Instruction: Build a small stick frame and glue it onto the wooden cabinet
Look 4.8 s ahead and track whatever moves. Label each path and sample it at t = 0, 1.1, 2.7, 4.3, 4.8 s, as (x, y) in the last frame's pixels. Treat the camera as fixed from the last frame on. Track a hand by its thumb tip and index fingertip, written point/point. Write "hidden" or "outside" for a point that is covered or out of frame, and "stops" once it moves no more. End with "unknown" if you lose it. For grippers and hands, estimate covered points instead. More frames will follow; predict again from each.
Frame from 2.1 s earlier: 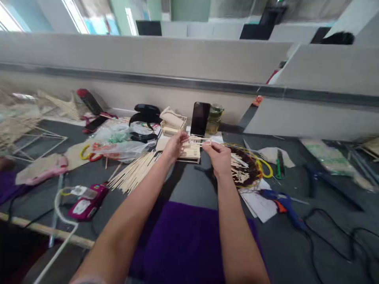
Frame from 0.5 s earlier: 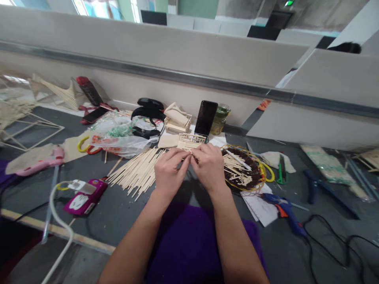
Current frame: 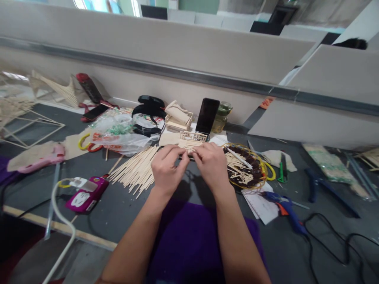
short wooden stick: (190, 153) (184, 163) hidden hidden hidden
right hand: (193, 151)/(191, 153) (183, 155)/(180, 149) (159, 170)/(163, 170) (169, 174)/(165, 180) (169, 181)/(161, 172)

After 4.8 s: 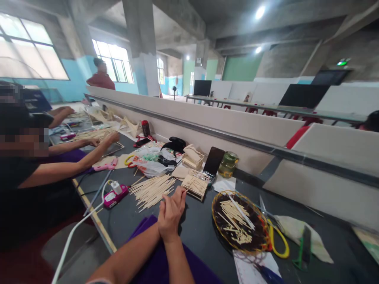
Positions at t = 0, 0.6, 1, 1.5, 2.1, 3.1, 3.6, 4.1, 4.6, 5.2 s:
short wooden stick: hidden (202, 185) (205, 173) (206, 171) (204, 166) stops
clear hot glue stick: (240, 210) (240, 210) (240, 210) (240, 210) (240, 210) (254, 197) (248, 202) (250, 194) stops
right hand: (166, 202)/(163, 193) (190, 211)/(185, 200) (295, 249)/(295, 244) (315, 248)/(314, 241) (270, 214)/(269, 213) (285, 228)/(280, 224) (282, 225)/(277, 223) (279, 218)/(274, 217) (281, 228)/(275, 224) (281, 231)/(275, 224)

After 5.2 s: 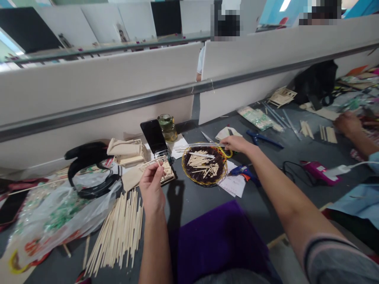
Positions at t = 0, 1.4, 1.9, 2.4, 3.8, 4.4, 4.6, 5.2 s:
blue cutting pliers: (261, 138) (261, 138) (261, 133) (263, 126) (186, 172) (184, 183) (185, 184) (190, 184)
short wooden stick: (156, 160) (153, 163) (161, 166) (153, 171) (156, 175) (164, 180) (166, 180) (171, 178)
left hand: (163, 166)/(160, 163) (152, 168)/(149, 166) (167, 166)/(166, 164) (156, 168)/(158, 169) (155, 177)/(160, 172) (164, 182)/(169, 180) (165, 182)/(170, 180) (171, 182)/(180, 182)

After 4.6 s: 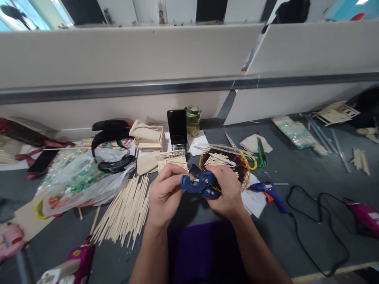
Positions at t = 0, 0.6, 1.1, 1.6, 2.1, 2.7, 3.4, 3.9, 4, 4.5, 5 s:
blue cutting pliers: (200, 185) (209, 185) (212, 180) (216, 183) (218, 189) (220, 189) (221, 193) (218, 191) (214, 199) (202, 197) (197, 197)
short wooden stick: (188, 178) (194, 177) (199, 175) (203, 177) (203, 182) (202, 180) (203, 184) (198, 183) hidden hidden hidden
left hand: (186, 180)/(195, 180) (192, 181)/(205, 185) (202, 176)/(207, 180) (206, 179)/(214, 180) (205, 184)/(212, 192) (205, 182)/(212, 184) (200, 187)/(218, 188) (203, 185)/(207, 189) (202, 188)/(206, 192) (194, 190)/(197, 196) (189, 193)/(191, 197)
right hand: (208, 187)/(205, 168) (210, 191)/(208, 176) (213, 192)/(212, 185) (217, 197)/(214, 186) (219, 199)/(215, 183) (221, 200)/(219, 179) (221, 202)/(218, 173) (217, 208)/(214, 182) (213, 214)/(208, 195) (203, 207)/(203, 205) (202, 211)/(202, 209)

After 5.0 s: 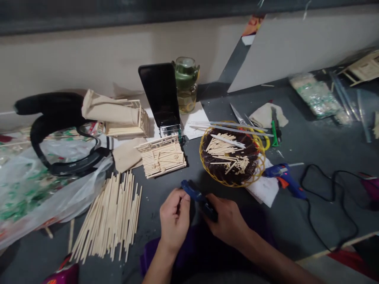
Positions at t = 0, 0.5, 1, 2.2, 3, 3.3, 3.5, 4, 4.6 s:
blue cutting pliers: (199, 199) (199, 200) (199, 200) (191, 203) (192, 209) stops
yellow-rimmed wicker basket of stick offcuts: (232, 155) (232, 155) (232, 155) (232, 155) (240, 153) (240, 151) (240, 148) (243, 127) (246, 129)
left hand: (188, 197)/(192, 201) (187, 195)/(191, 201) (187, 195)/(190, 201) (159, 195)/(165, 188) (158, 195)/(167, 186) (159, 193)/(168, 185) (161, 193)/(168, 184) (162, 193)/(170, 184) (158, 192)/(164, 178)
right hand: (206, 211)/(205, 209) (205, 210)/(204, 209) (204, 209)/(204, 209) (199, 214)/(201, 195) (211, 166)/(210, 167) (208, 156)/(215, 148) (218, 159)/(220, 158) (231, 147)/(229, 143) (212, 138)/(212, 136)

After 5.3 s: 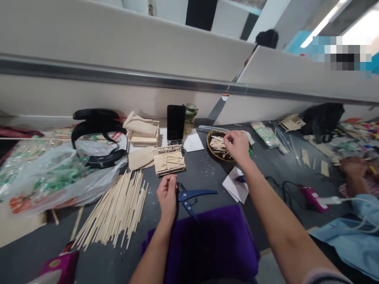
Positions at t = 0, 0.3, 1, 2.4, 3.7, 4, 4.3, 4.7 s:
yellow-rimmed wicker basket of stick offcuts: (223, 145) (223, 145) (211, 165) stops
small wooden stick frame: hidden hidden hidden (166, 160) (187, 153) stops
left hand: (173, 177)/(176, 177) (175, 176)/(176, 178) (173, 178)/(174, 176) (170, 159)/(167, 162) (183, 152)/(180, 149) (185, 153)/(181, 149) (183, 152)/(178, 149) (183, 151)/(177, 148)
right hand: (225, 138)/(223, 139) (230, 144)/(225, 143) (193, 174)/(191, 174) (197, 154)/(198, 151) (198, 155)/(195, 153) (198, 155)/(195, 153) (196, 153)/(200, 145) (195, 154)/(197, 152)

